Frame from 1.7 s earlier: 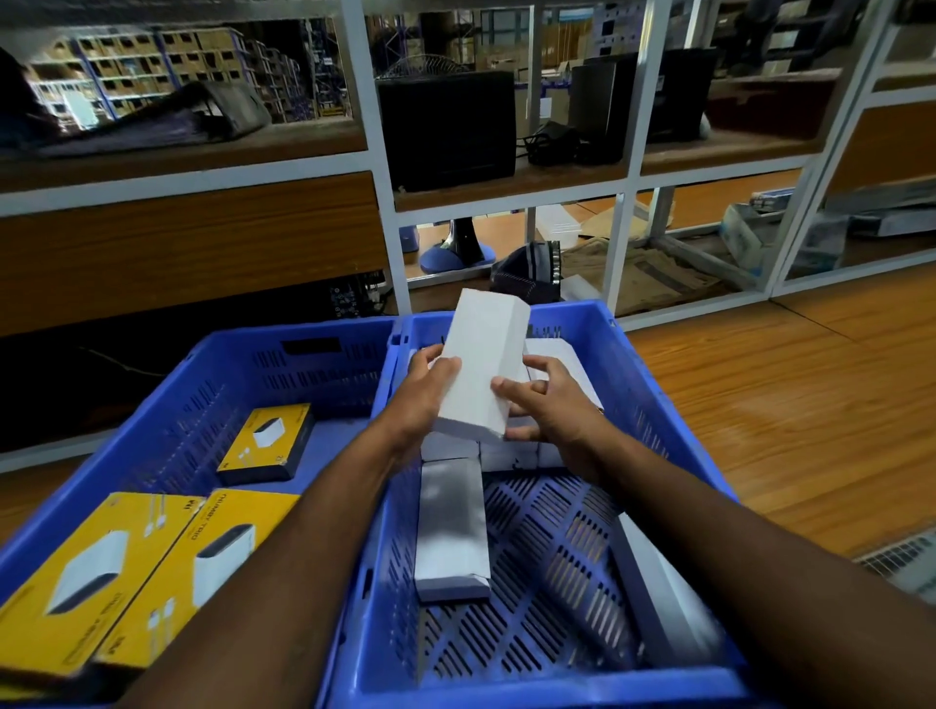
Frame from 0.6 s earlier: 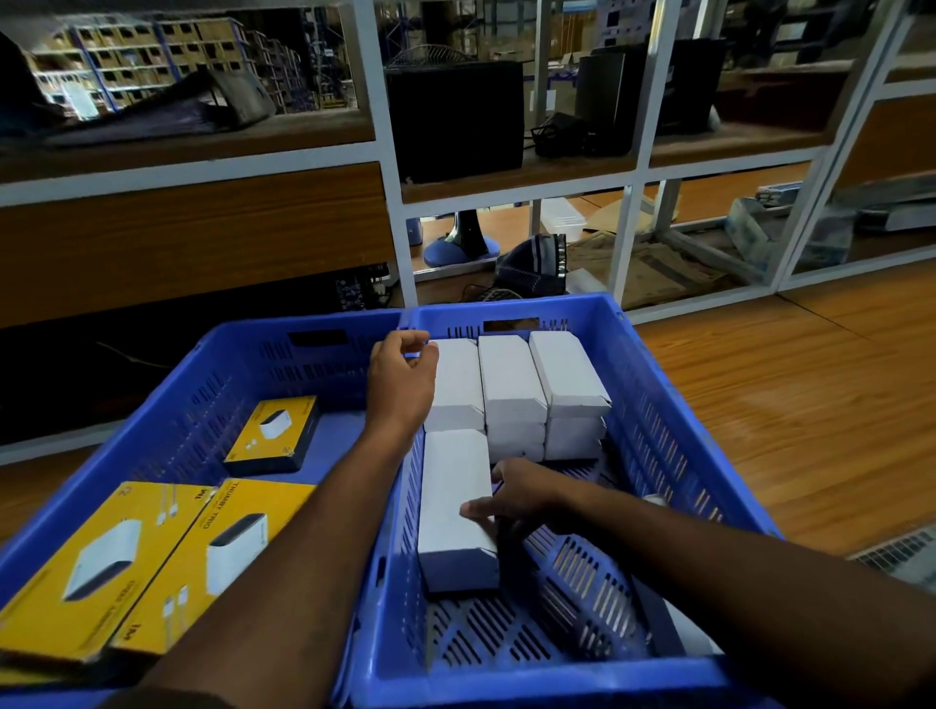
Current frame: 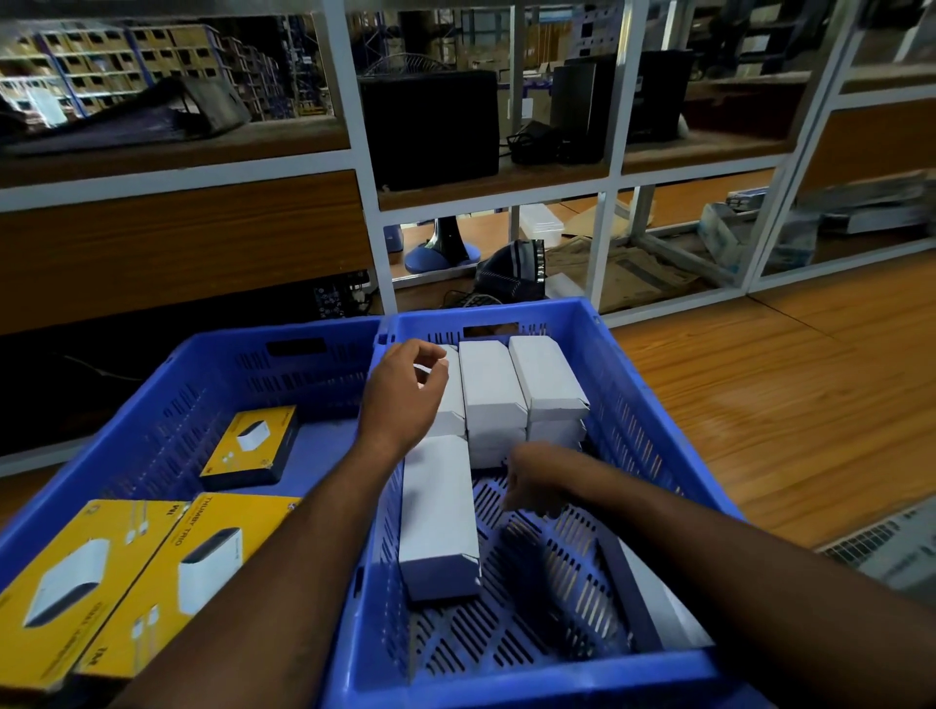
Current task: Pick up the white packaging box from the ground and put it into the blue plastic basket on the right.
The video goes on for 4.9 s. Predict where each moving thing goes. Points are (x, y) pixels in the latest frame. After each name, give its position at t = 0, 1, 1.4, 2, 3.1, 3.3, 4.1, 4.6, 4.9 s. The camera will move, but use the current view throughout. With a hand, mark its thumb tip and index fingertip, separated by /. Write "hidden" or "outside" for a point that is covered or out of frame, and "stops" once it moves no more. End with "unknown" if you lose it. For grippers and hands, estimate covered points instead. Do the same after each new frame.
white packaging box: (658, 596) (533, 525) (494, 416) (468, 391) (532, 519) (514, 527) (508, 520) stops
left hand: (440, 356)/(442, 356) (440, 360)/(442, 358) (486, 376)/(472, 371) (459, 377)/(495, 389) (442, 346)/(450, 342) (422, 338)/(430, 336) (432, 342)/(443, 341) (437, 345)/(446, 344) (442, 348)/(452, 349)
right hand: (500, 504)/(532, 506) (509, 445)/(511, 448) (514, 344)/(513, 344) (522, 324)/(507, 338) (524, 506)/(554, 516) (515, 504)/(541, 525) (506, 422)/(522, 426) (520, 390)/(552, 379) (529, 380)/(572, 344)

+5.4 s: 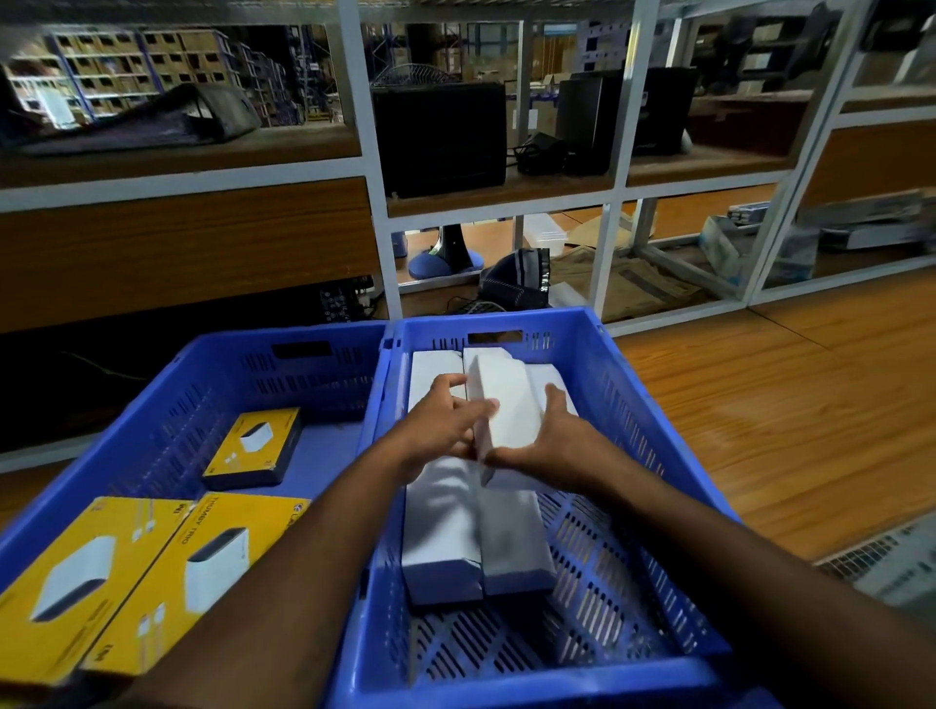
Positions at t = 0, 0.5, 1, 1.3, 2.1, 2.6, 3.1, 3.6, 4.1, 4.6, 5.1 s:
white packaging box: (506, 414) (513, 493) (509, 508) stops
white packaging box: (484, 355) (484, 355) (484, 355) (484, 355) (504, 378) (591, 462) (579, 487) (569, 484) (577, 483) (567, 480) (567, 548)
left hand: (496, 397)/(475, 379) (479, 386)/(473, 381) (479, 387)/(472, 381) (473, 387)/(467, 375) (481, 395)/(467, 380) (482, 395)/(472, 384) (486, 401)/(478, 391) (475, 381)/(474, 373) (471, 378)/(472, 371) (470, 377)/(471, 369) (415, 352)/(420, 343)
right hand: (472, 450)/(546, 389) (498, 552)/(545, 469) (500, 504)/(531, 473) (497, 430)/(519, 404) (491, 406)/(528, 364) (572, 518)/(578, 440) (547, 550)/(581, 487) (569, 525)/(582, 488) (573, 526)/(566, 501) (569, 536)/(561, 471) (520, 450)/(511, 425)

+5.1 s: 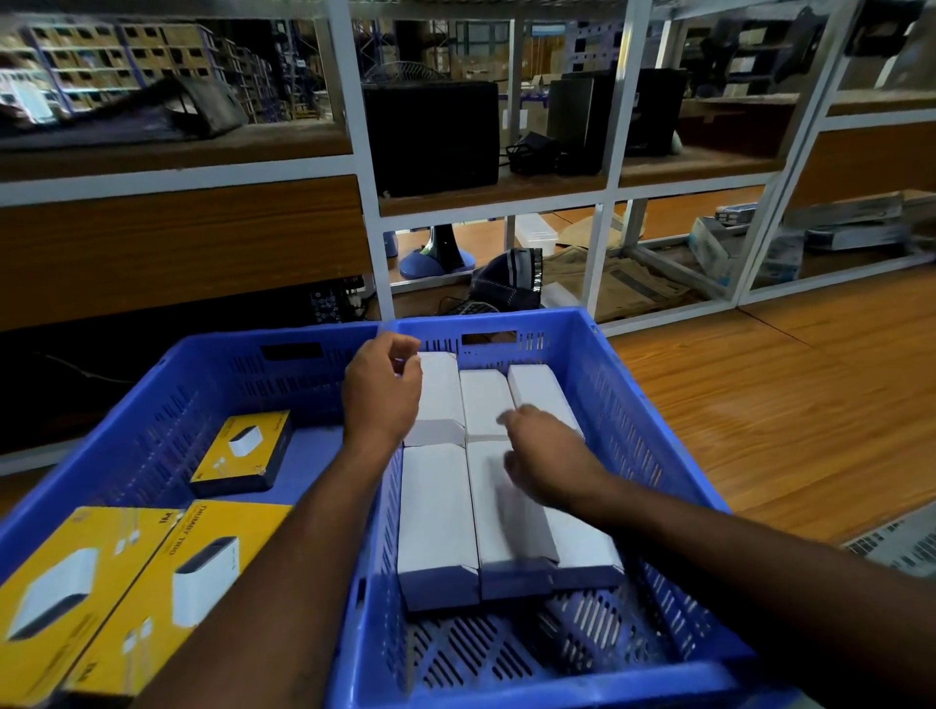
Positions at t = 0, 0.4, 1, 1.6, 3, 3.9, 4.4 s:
white packaging box: (437, 395) (427, 381) (421, 374) (542, 414) (581, 517) (567, 493) (567, 493)
left hand: (410, 353)/(415, 345) (410, 370)/(415, 359) (420, 369)/(423, 361) (509, 431)/(506, 386) (480, 457)/(446, 418) (490, 442)/(478, 408) (489, 443)/(479, 406)
right hand: (518, 452)/(507, 428) (404, 416)/(445, 392) (440, 371)/(443, 389) (527, 429)/(550, 390) (506, 433)/(521, 403) (499, 439)/(517, 402) (497, 435)/(507, 396)

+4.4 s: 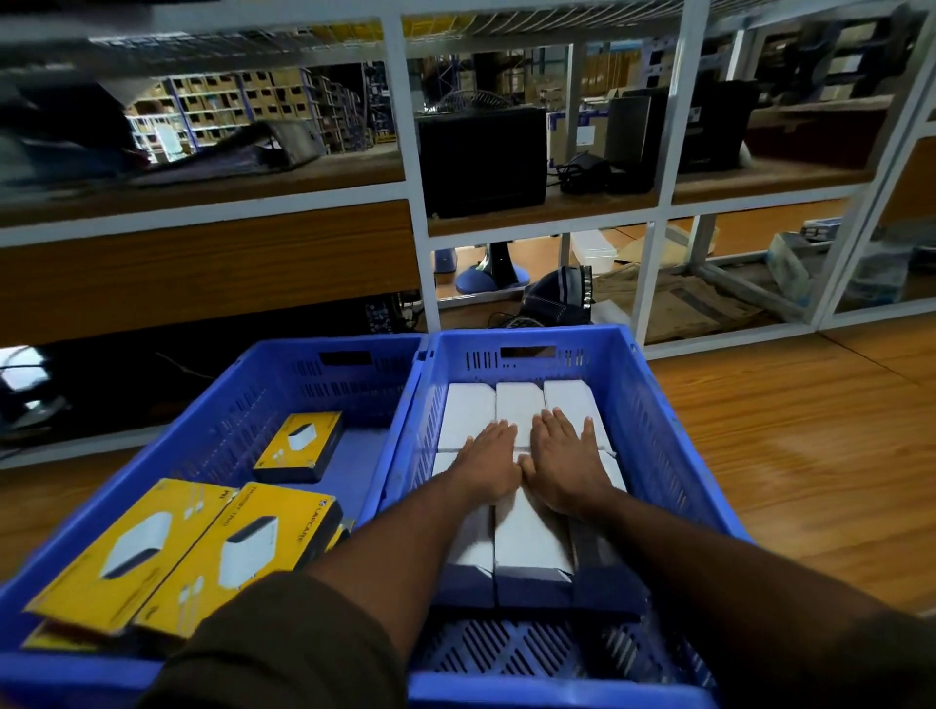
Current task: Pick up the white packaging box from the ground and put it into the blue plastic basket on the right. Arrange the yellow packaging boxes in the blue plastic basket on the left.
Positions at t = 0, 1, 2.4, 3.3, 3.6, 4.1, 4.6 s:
yellow charger box: (238, 558) (253, 558) (259, 376) (290, 400) (288, 415) (342, 433) (347, 439)
left hand: (516, 457)/(510, 420) (225, 433)/(236, 427) (231, 374)/(245, 386) (260, 401)/(265, 375) (269, 409)/(267, 382) (226, 363)/(231, 354) (238, 368)/(244, 359)
right hand: (524, 450)/(538, 412) (242, 506)/(292, 495) (292, 402)/(287, 361) (337, 393)/(339, 388) (294, 418)/(306, 422) (352, 434)/(368, 426) (353, 457)/(372, 455)

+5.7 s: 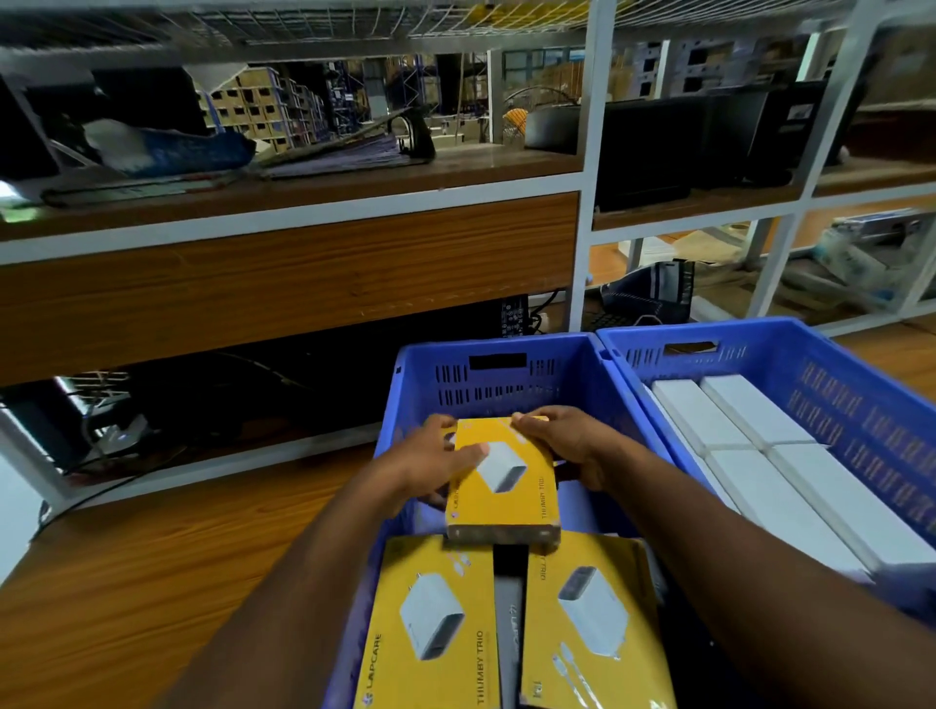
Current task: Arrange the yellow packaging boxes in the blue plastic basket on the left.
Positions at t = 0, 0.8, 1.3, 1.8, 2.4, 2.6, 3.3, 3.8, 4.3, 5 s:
yellow charger box: (502, 477) (499, 420) (501, 421) (479, 433) (448, 443) (446, 438) (451, 438) (451, 438) (451, 438) (451, 428)
left hand: (486, 440)/(459, 418) (445, 434)/(461, 464) (446, 422)/(486, 453) (457, 439)/(449, 427) (408, 419)/(430, 402) (409, 420)/(433, 406) (454, 432)/(461, 426) (481, 466)/(480, 463) (396, 409)/(399, 389) (412, 413)/(421, 402)
right hand: (508, 413)/(511, 432) (558, 352)/(526, 378) (565, 366)/(534, 394) (492, 437)/(491, 445) (471, 460)/(486, 453) (471, 460)/(474, 452) (510, 517)/(528, 529) (511, 529)/(513, 532) (480, 450)/(489, 457) (451, 446)/(459, 451)

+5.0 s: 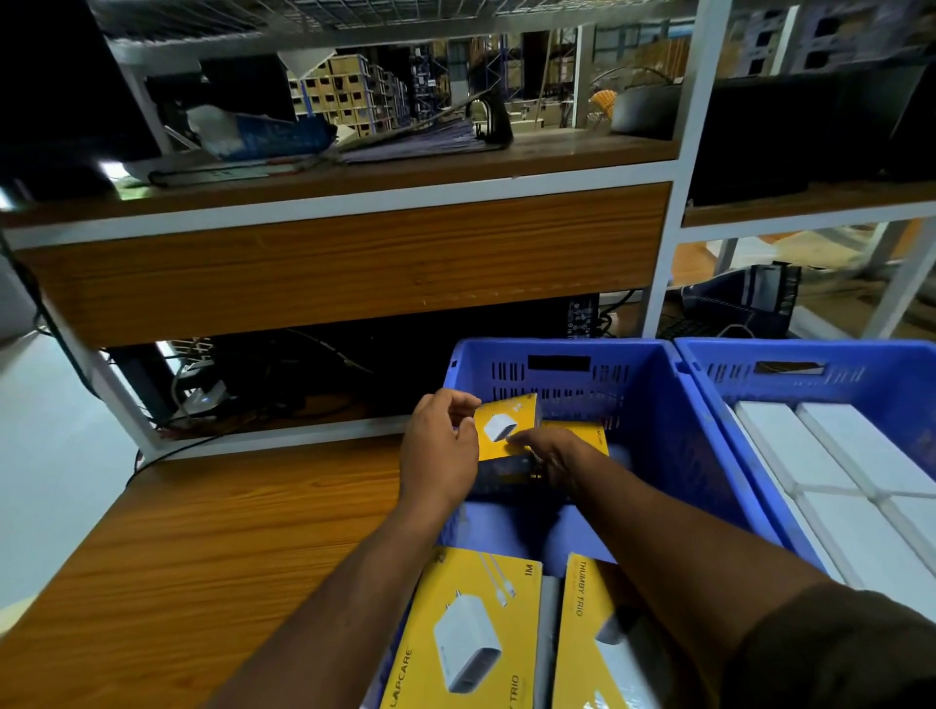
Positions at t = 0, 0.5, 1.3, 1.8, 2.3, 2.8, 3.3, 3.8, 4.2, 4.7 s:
yellow charger box: (505, 436) (533, 437) (525, 431) (497, 449) stops
yellow charger box: (614, 643) (614, 643) (614, 643) (614, 643) (614, 643) (632, 659) (597, 490) (574, 441) (581, 438) (555, 433)
left hand: (465, 412)/(475, 402) (502, 421)/(472, 365) (481, 422)/(466, 382) (475, 423)/(466, 380) (490, 424)/(486, 390) (567, 482)/(567, 479) (567, 457)/(561, 453) (547, 427)/(572, 481) (544, 427)/(572, 485) (513, 401)/(528, 414)
right hand: (503, 447)/(510, 454) (537, 375)/(551, 351) (536, 443)/(536, 447) (517, 470)/(521, 467) (540, 477)/(549, 488) (601, 582)/(586, 562) (611, 402)/(608, 402) (609, 414)/(597, 442) (618, 414)/(603, 441) (573, 459)/(571, 462)

